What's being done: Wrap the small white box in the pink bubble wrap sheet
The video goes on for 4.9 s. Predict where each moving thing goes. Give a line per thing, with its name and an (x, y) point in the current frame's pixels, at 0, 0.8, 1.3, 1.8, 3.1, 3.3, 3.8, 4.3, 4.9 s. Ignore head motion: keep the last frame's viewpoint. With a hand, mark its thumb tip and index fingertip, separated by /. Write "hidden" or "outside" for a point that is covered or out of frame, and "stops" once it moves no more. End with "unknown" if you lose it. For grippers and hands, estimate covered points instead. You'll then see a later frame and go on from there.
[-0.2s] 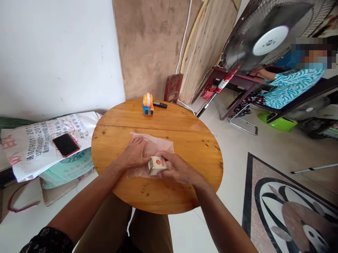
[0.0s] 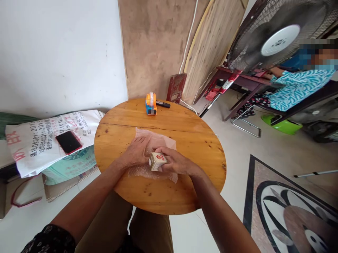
small white box with red logo: (157, 161) (156, 144) (155, 145) (155, 144) (155, 144) (155, 144) (155, 144) (155, 144) (156, 149)
pink bubble wrap sheet: (152, 154) (154, 152) (154, 153) (154, 153) (154, 150) (154, 144) (156, 142) (155, 152) (155, 152)
left hand: (151, 155)/(152, 139) (143, 150)/(148, 133) (144, 150)/(148, 134) (143, 151)/(149, 134) (142, 146)/(147, 137) (147, 142)/(148, 136) (150, 150)/(153, 144) (149, 145)/(150, 149) (141, 150)/(149, 137)
right hand: (161, 170)/(155, 160) (160, 150)/(156, 139) (157, 151)/(156, 142) (157, 150)/(155, 141) (162, 169)/(162, 174) (166, 158)/(164, 161) (163, 148)/(161, 150) (172, 137)/(168, 138) (158, 154)/(156, 144)

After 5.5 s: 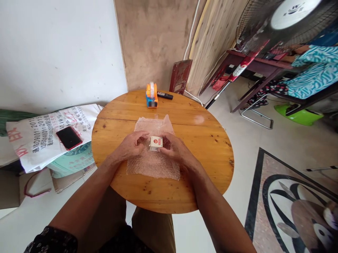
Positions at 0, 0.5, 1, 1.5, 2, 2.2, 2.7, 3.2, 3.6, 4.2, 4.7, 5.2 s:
pink bubble wrap sheet: (154, 150) (154, 150) (151, 147) (150, 146) (150, 144) (151, 139) (155, 133) stops
left hand: (140, 146)/(149, 134) (140, 146)/(150, 135) (147, 146)/(152, 137) (149, 147)/(152, 136) (150, 146)/(153, 137) (150, 142)/(153, 135) (150, 146)/(151, 139) (151, 141)/(150, 140) stops
right hand: (159, 149)/(157, 140) (159, 149)/(157, 137) (157, 169)/(161, 162) (164, 169)/(166, 174) (162, 166)/(162, 171) (164, 157)/(163, 161) (163, 140)/(162, 143) (164, 139)/(166, 137) (166, 137)/(166, 135) (167, 135)/(167, 133) (160, 139)/(159, 139) (157, 140)/(157, 139)

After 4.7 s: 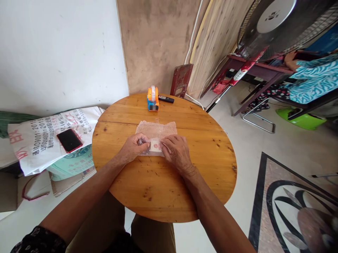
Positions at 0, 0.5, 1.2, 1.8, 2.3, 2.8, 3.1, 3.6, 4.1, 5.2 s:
left hand: (150, 144)/(147, 143) (150, 144)/(147, 144) (147, 142)/(145, 139) (143, 142)/(143, 139) (142, 141)/(137, 134) (140, 139)/(137, 134) (141, 140)/(137, 133) (142, 142)/(141, 134) (141, 138)/(137, 133) (148, 142)/(144, 142)
right hand: (161, 144)/(160, 143) (158, 145)/(158, 144) (156, 151)/(156, 143) stops

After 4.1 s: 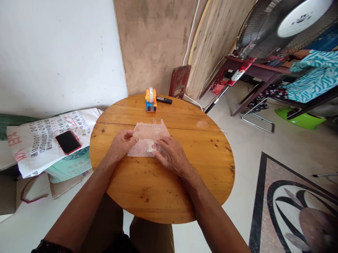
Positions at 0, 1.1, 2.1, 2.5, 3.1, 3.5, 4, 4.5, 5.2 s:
pink bubble wrap sheet: (150, 140) (153, 139) (157, 139) (159, 138) (159, 138) (161, 138) (160, 138) (161, 139) (156, 137)
left hand: (139, 139)/(135, 134) (145, 142)/(142, 143) (150, 141)/(151, 133) (153, 140)/(152, 130) (151, 149)/(156, 144) (152, 148)/(159, 148) stops
right hand: (154, 152)/(154, 145) (154, 152)/(154, 146) (154, 153)/(153, 147) (153, 153)/(153, 147) (155, 153)/(155, 141) (161, 152)/(158, 139) (164, 148)/(160, 147) (173, 146)/(180, 156) (160, 143)/(163, 148)

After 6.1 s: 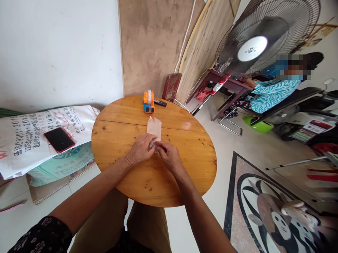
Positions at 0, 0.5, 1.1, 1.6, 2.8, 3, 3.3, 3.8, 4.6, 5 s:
left hand: (152, 145)/(157, 139) (153, 146)/(154, 142) (154, 145)/(153, 147) (155, 146)/(154, 147) (155, 146)/(154, 146) (155, 147)/(154, 146) (155, 146)/(155, 145) (156, 145)/(156, 145) (157, 145)/(159, 142) (156, 145)/(160, 143)
right hand: (158, 147)/(153, 144) (158, 147)/(153, 144) (160, 146)/(154, 147) (161, 123)/(156, 114) (155, 123)/(154, 125) (154, 124)/(155, 126) (153, 126)/(155, 127) (154, 125)/(160, 128) (156, 126)/(158, 127) (154, 123)/(155, 126)

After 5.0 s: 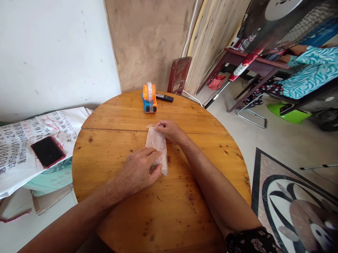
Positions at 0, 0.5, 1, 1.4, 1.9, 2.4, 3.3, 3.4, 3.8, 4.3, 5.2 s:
small white box with red logo: (161, 162) (160, 162) (159, 162) (157, 163) (156, 170) (154, 174) (154, 170) (153, 170) (156, 171) (152, 176) (155, 181)
pink bubble wrap sheet: (158, 148) (158, 146) (160, 148) (157, 157) (155, 167) (155, 170) (154, 169) (153, 168) (156, 169) (152, 174) (154, 179)
left hand: (157, 163)/(162, 159) (156, 162)/(161, 157) (156, 161)/(159, 154) (153, 160)/(147, 154) (153, 162)/(153, 159) (148, 172)/(156, 153) (151, 165)/(152, 159) (150, 162)/(151, 161) (156, 169)/(155, 157) (158, 180)/(158, 168) (158, 182)/(160, 170)
right hand: (156, 128)/(157, 131) (154, 125)/(159, 128) (160, 131)/(164, 135) (161, 147)/(163, 152) (160, 171)/(158, 173) (155, 179)/(151, 180) (163, 166)/(162, 162) (160, 175)/(158, 159) (159, 174)/(159, 155) (165, 164)/(164, 154) (164, 163)/(160, 164)

